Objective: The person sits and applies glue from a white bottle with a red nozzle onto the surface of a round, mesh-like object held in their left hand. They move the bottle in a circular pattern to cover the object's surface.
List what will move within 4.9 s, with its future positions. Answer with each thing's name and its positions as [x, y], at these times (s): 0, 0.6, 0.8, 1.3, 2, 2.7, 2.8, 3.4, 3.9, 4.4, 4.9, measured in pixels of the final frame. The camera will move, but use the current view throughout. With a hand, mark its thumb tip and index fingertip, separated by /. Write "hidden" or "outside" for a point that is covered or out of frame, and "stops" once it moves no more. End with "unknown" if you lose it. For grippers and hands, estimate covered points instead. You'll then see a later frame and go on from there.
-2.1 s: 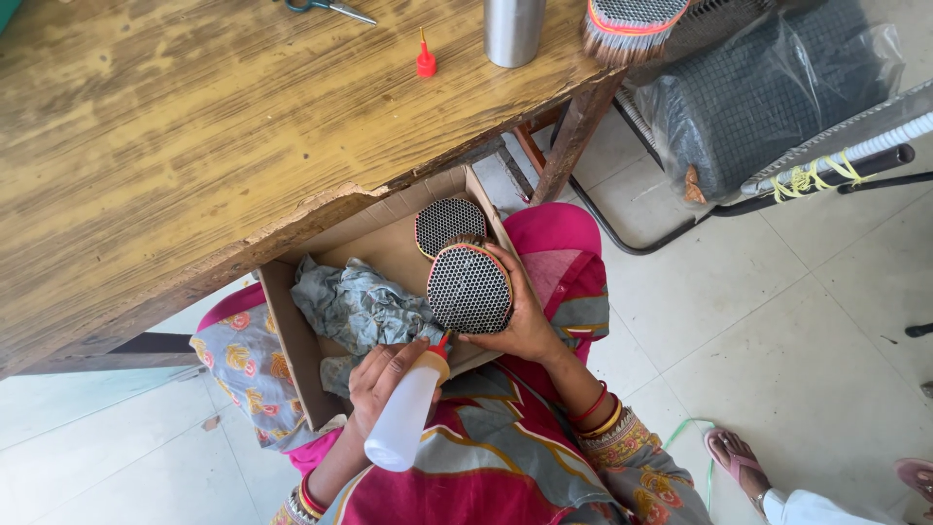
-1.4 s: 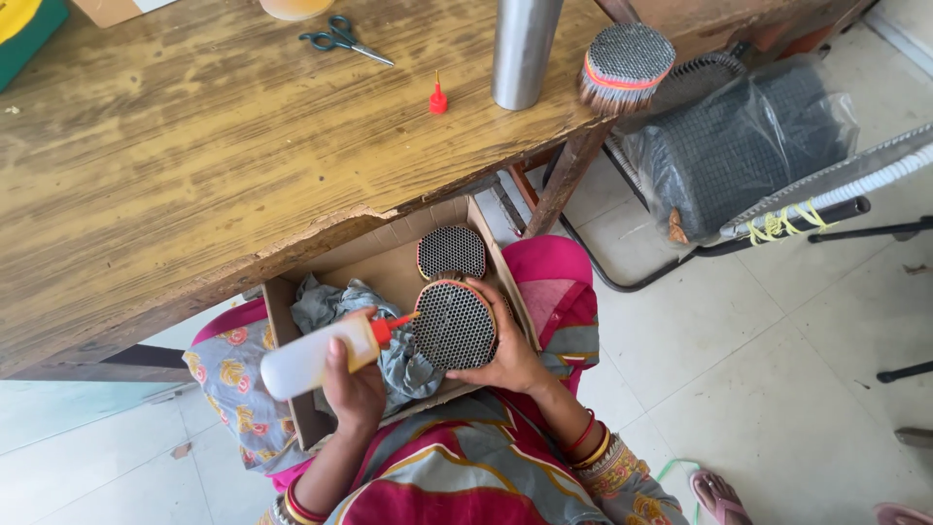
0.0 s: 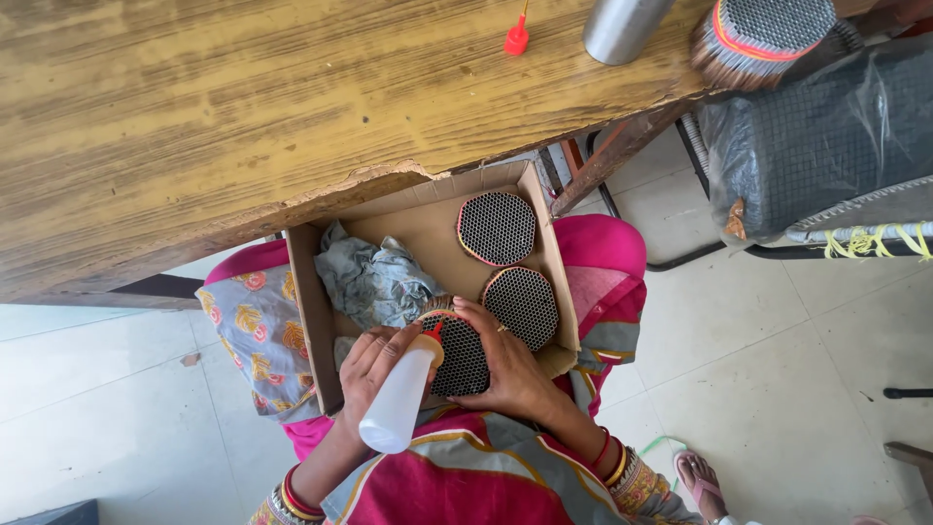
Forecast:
white glue bottle with red nozzle: [401, 394] [404, 406] [401, 414] [405, 412] [402, 416] stops
left hand: [435, 363]/[421, 332] [438, 375]/[420, 340] [436, 381]/[421, 364] [442, 382]/[418, 344] [438, 384]/[418, 352] [435, 382]/[421, 362] [437, 382]/[420, 351] [435, 381]/[420, 351] [438, 384]/[422, 359] [438, 387]/[420, 361] [438, 389]/[420, 366]

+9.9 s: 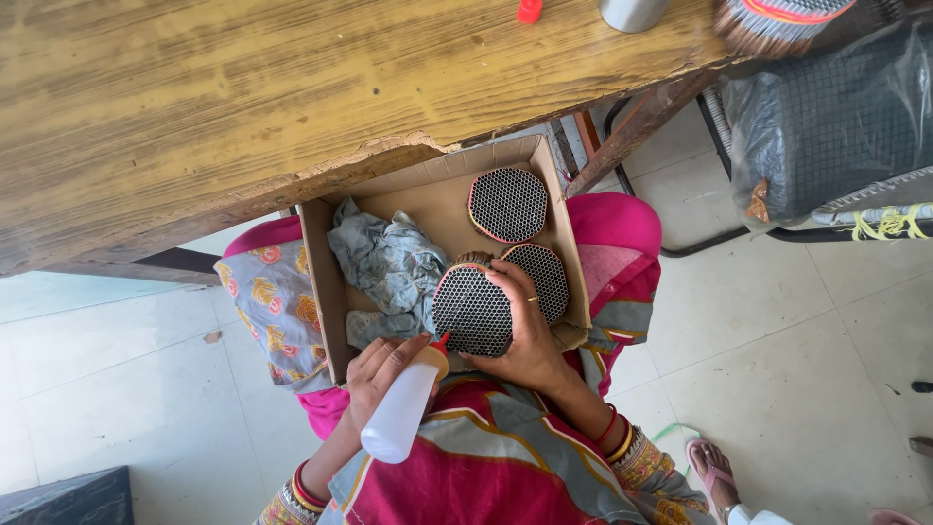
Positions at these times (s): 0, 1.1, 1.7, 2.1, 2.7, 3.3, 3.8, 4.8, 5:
white glue bottle with red nozzle: [404, 404] [407, 415] [420, 417] [382, 371] [405, 362] [407, 366] [406, 372] stops
round banded bundle with honeycomb face: [472, 309] [473, 309] [474, 308] [466, 321] stops
left hand: [438, 377]/[425, 337] [456, 394]/[443, 351] [456, 392]/[451, 351] [420, 351]/[417, 321] [440, 331]/[425, 316] [441, 335]/[426, 316] [443, 343]/[429, 330] [445, 348]/[423, 315] [444, 349]/[425, 321]
right hand: [464, 352]/[490, 272] [467, 352]/[496, 267] [467, 354]/[497, 268] [463, 368]/[476, 284] stops

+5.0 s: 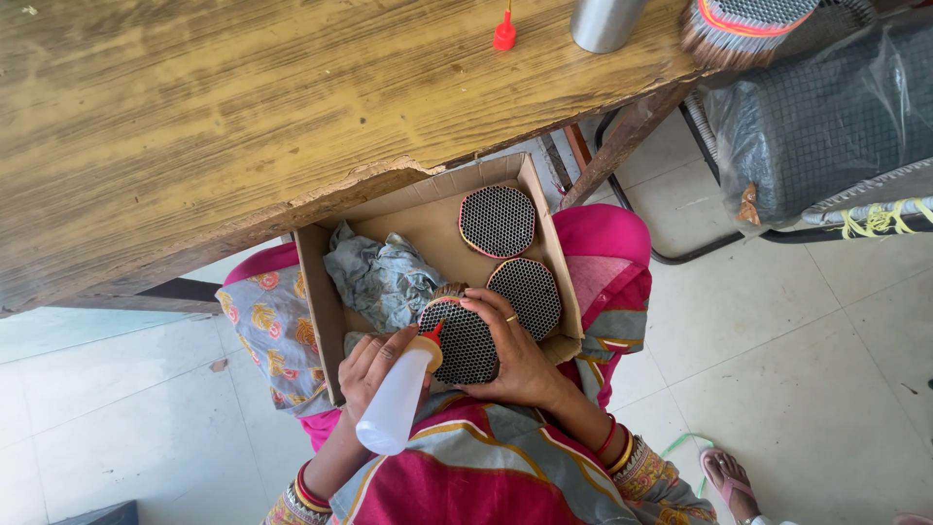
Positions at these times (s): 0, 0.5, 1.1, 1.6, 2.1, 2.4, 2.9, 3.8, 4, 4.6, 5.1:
white glue bottle with red nozzle: [398, 395] [396, 396] [396, 402] [394, 402] [398, 402] [403, 401] [381, 404] [392, 399] [388, 408] stops
left hand: [435, 364]/[415, 338] [433, 363]/[416, 340] [431, 370]/[412, 338] [432, 372]/[414, 349] [438, 375]/[416, 344] [441, 372]/[419, 335] [416, 375]/[405, 355] [429, 369]/[409, 337] [429, 377]/[407, 354] [428, 378]/[410, 362] [427, 379]/[410, 361]

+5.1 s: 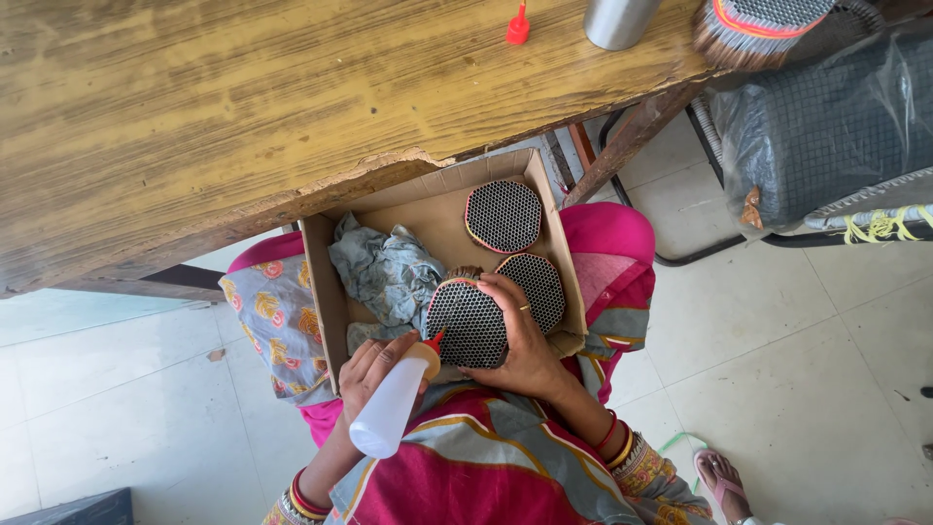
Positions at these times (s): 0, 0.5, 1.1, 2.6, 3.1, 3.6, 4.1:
white glue bottle with red nozzle: [394, 401] [392, 402] [386, 407] [386, 407] [389, 415] [389, 377] [398, 379]
left hand: [432, 372]/[416, 354] [431, 374]/[414, 355] [428, 378]/[410, 360] [427, 380]/[409, 354] [426, 386]/[409, 372] [427, 351]/[414, 327] [433, 350]/[418, 329]
right hand: [462, 370]/[482, 283] [465, 368]/[485, 280] [464, 365]/[487, 278] [463, 363]/[491, 276] [464, 362]/[495, 273] [467, 384]/[470, 298] [466, 385]/[468, 299]

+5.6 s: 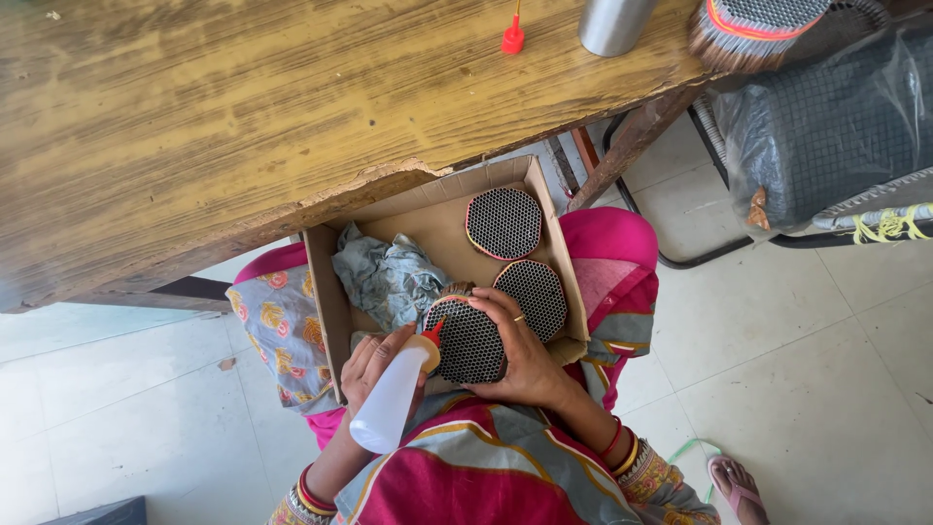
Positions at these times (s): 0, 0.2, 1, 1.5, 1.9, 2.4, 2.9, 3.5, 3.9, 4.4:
right hand: [466, 388]/[470, 301] [465, 386]/[471, 300] [465, 383]/[473, 297] [466, 381]/[475, 295] [466, 379]/[476, 292] [465, 378]/[478, 291] [464, 376]/[480, 289] stops

